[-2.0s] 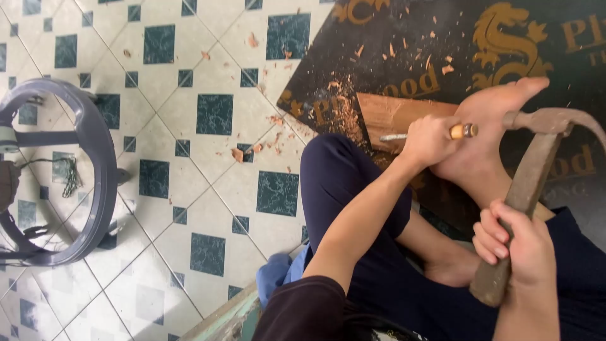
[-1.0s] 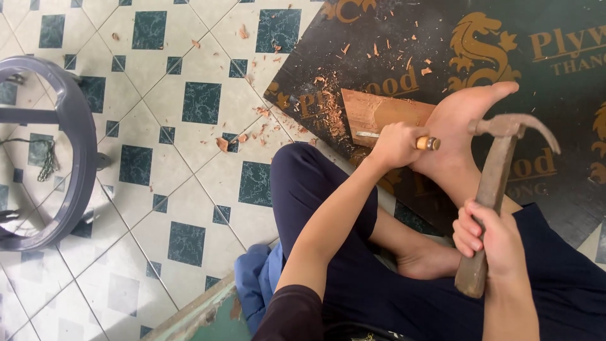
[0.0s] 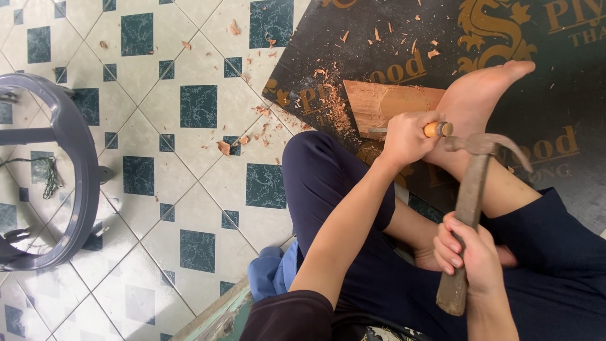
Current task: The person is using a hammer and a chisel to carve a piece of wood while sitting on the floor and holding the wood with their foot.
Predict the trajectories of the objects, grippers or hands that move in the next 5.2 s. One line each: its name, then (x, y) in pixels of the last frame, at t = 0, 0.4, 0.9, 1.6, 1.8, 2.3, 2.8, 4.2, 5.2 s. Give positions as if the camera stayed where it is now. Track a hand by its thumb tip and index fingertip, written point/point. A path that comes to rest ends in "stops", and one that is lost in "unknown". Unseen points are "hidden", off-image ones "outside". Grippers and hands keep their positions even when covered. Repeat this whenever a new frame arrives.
claw hammer with wooden handle: (471, 197) (472, 188) (523, 198) (477, 182) (475, 184) (486, 188) (476, 191) (479, 180) (472, 179)
left hand: (435, 129)/(438, 133) (432, 131)/(427, 136) (433, 127)/(423, 135) (446, 128)/(428, 135) (436, 130)/(424, 136) (438, 133)/(424, 138) (432, 133)/(422, 137) (431, 124)/(425, 129) (430, 129)/(423, 131)
right hand: (447, 219)/(457, 238) (440, 214)/(444, 222) (463, 215)/(472, 243) (446, 206)/(449, 211) (444, 208)/(451, 217) (454, 210)/(462, 225) (446, 213)/(447, 220) (448, 211)/(452, 219) (447, 205)/(456, 219)

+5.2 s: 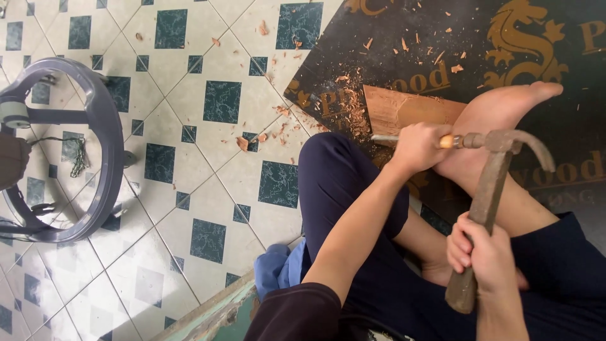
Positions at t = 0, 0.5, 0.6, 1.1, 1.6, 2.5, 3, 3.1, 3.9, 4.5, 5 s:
claw hammer with wooden handle: (486, 197) (559, 218) (555, 217) (480, 189) (482, 200) (511, 195) (549, 227) (478, 196) (510, 195) (527, 200) (522, 197)
right hand: (458, 221)/(466, 236) (512, 238)/(513, 255) (507, 238)/(509, 259) (452, 218)/(452, 222) (453, 223)/(457, 231) (472, 226)/(477, 238) (505, 234)/(508, 253) (454, 223)/(458, 234) (477, 223)/(482, 234) (480, 229)/(485, 244) (474, 226)/(483, 241)

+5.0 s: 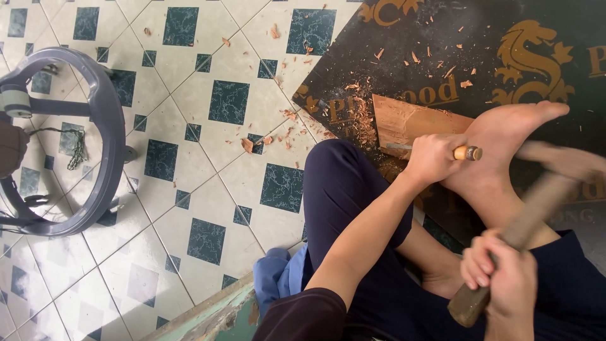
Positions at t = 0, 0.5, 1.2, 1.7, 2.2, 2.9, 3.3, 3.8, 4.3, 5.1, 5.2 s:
claw hammer with wooden handle: (532, 214) (519, 198) (511, 194) (547, 195) (568, 192) (520, 188) (532, 199) (548, 211) (557, 212) (566, 207) (565, 206)
chisel with orange wooden handle: (455, 152) (456, 144) (456, 141) (456, 139) (451, 132) (432, 129) (452, 141) (447, 145) (453, 142) stops
left hand: (462, 152)/(452, 155) (460, 145)/(450, 148) (456, 143)/(451, 146) (454, 143)/(450, 144) (455, 127)/(448, 140) (440, 126)/(431, 137) (456, 140)/(448, 147) (450, 144)/(447, 148) (457, 141)/(449, 147) stops
right hand: (482, 240)/(491, 256) (491, 224)/(502, 244) (485, 219)/(494, 236) (516, 221)/(518, 226) (517, 216)/(525, 231) (482, 216)/(484, 220) (492, 227)/(495, 242) (502, 239)/(507, 252) (503, 240)/(503, 254) (514, 233)/(519, 249) (514, 228)/(516, 241)

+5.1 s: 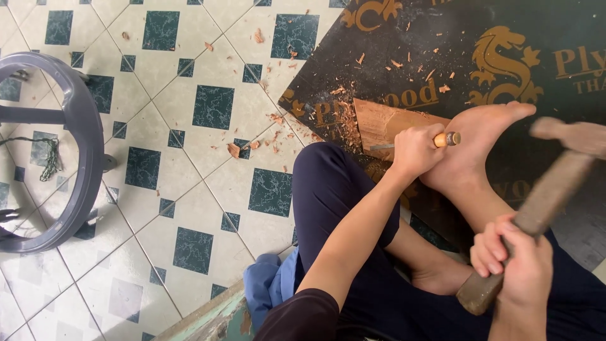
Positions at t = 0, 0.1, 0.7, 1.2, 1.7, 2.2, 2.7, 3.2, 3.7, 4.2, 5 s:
claw hammer with wooden handle: (544, 201) (542, 199) (491, 198) (523, 199) (602, 262) (601, 263) (591, 263) (592, 256) (582, 245) (490, 197) (542, 228)
chisel with orange wooden handle: (437, 140) (436, 139) (413, 133) (434, 143) (424, 139) (425, 162) (422, 145) stops
left hand: (438, 141)/(433, 147) (438, 140)/(431, 145) (422, 128)/(419, 135) (438, 142)/(432, 148) (439, 135)/(419, 144) (430, 164)/(434, 166) (426, 146)/(431, 150) (425, 149)/(441, 143) (428, 149)/(436, 151) (432, 146)/(439, 145) (431, 144)/(439, 140)
right hand: (498, 227)/(503, 242) (498, 222)/(500, 235) (465, 219)/(472, 234) (485, 221)/(485, 226) (579, 254)/(576, 262) (583, 256)/(579, 260) (581, 252)/(574, 258) (578, 249)/(571, 255) (545, 244)/(549, 249) (455, 218)/(456, 228) (492, 243)/(490, 256)

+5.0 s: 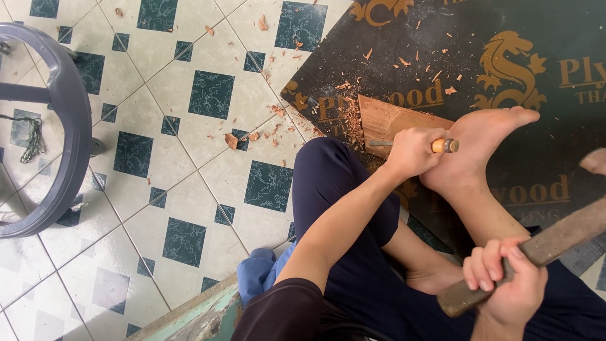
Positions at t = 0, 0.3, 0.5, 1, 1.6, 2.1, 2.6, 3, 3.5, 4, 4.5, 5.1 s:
claw hammer with wooden handle: (559, 239) (491, 211) (483, 207) (498, 214) (498, 215) (486, 200) (519, 199) (536, 212) (517, 207) (505, 200) (514, 206) (501, 205)
left hand: (439, 146)/(447, 143) (441, 143)/(439, 151) (441, 146)/(439, 150) (437, 147)/(435, 152) stops
right hand: (504, 250)/(503, 264) (453, 231)/(458, 247) (454, 232)/(455, 237) (462, 232)/(465, 247) (463, 236)/(467, 240) (462, 222)/(464, 231) (484, 216)/(489, 231) (491, 227)/(493, 229) (482, 226)/(484, 229) (470, 220)/(475, 233) (478, 220)/(483, 232) (465, 223)/(470, 236)

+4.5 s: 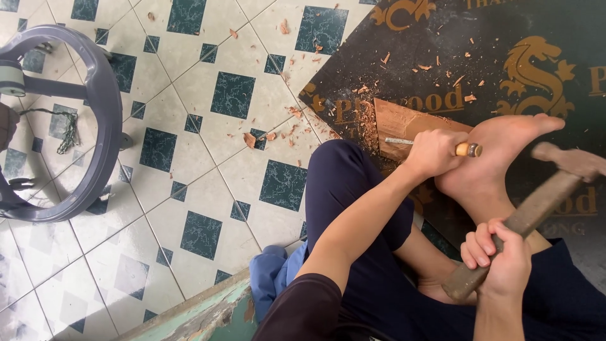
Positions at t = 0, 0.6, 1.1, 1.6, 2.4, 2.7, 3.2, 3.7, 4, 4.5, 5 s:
claw hammer with wooden handle: (529, 214) (516, 212) (503, 207) (498, 205) (502, 205) (507, 206) (506, 208) (495, 209) (513, 211) (497, 208) (559, 208)
left hand: (458, 150)/(451, 153) (459, 151)/(450, 153) (456, 149)/(449, 151) (451, 145)/(442, 148) (448, 147)/(442, 148) (456, 148)/(447, 151) (456, 151)/(450, 152) (445, 150)/(443, 149) (463, 153)/(454, 154) (451, 147)/(446, 150) (461, 146)/(453, 152)
right hand: (492, 227)/(496, 238) (478, 229)/(482, 242) (468, 225)/(468, 227) (465, 225)/(468, 235) (475, 225)/(483, 240) (473, 226)/(473, 230) (477, 230)/(483, 247) (470, 228)/(476, 245) (485, 231)/(494, 251) (473, 228)/(477, 243) (520, 228)/(521, 225)

